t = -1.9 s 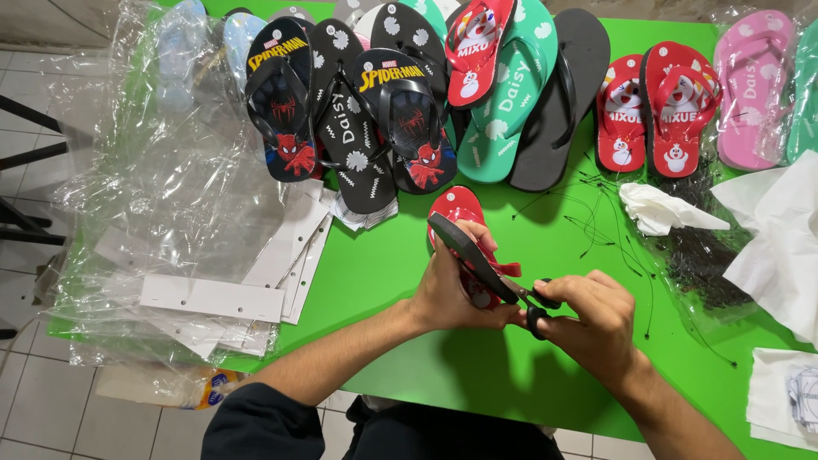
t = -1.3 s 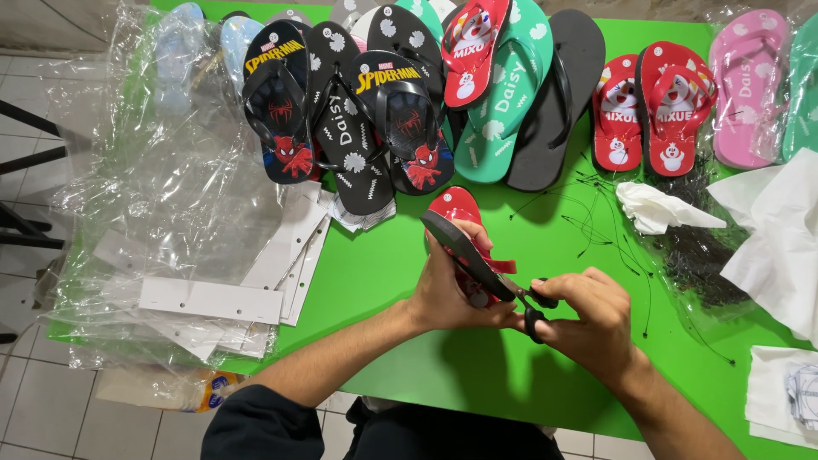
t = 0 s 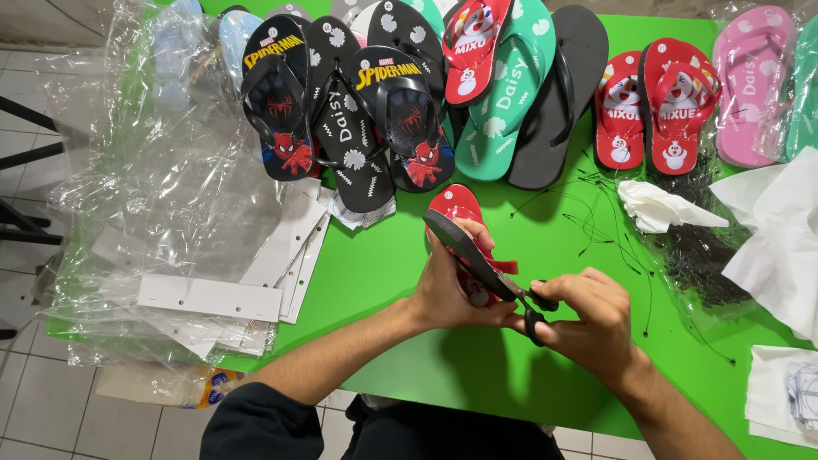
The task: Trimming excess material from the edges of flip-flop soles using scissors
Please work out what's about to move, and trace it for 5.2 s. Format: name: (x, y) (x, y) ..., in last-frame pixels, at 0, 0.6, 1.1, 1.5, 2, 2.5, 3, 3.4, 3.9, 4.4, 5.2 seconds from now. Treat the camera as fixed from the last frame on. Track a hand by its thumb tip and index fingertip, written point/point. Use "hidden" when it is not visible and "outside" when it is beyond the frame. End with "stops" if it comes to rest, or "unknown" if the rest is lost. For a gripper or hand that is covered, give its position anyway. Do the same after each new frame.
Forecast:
left hand: (528, 311)/(481, 245) (527, 314)/(481, 244) (531, 315)/(485, 244) (533, 316)/(488, 245) (534, 315)/(488, 244) (532, 317)/(489, 250) (535, 317)/(493, 253) (530, 308)/(492, 251) (527, 309)/(489, 254) stops

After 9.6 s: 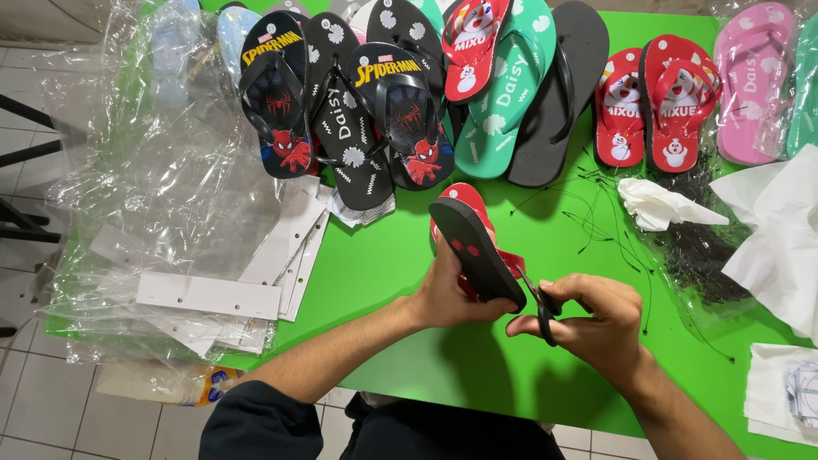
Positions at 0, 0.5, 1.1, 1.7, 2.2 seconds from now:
right hand: (513, 319)/(546, 295) (514, 316)/(544, 296) (511, 318)/(544, 293) (511, 323)/(545, 297) (508, 335)/(548, 299)

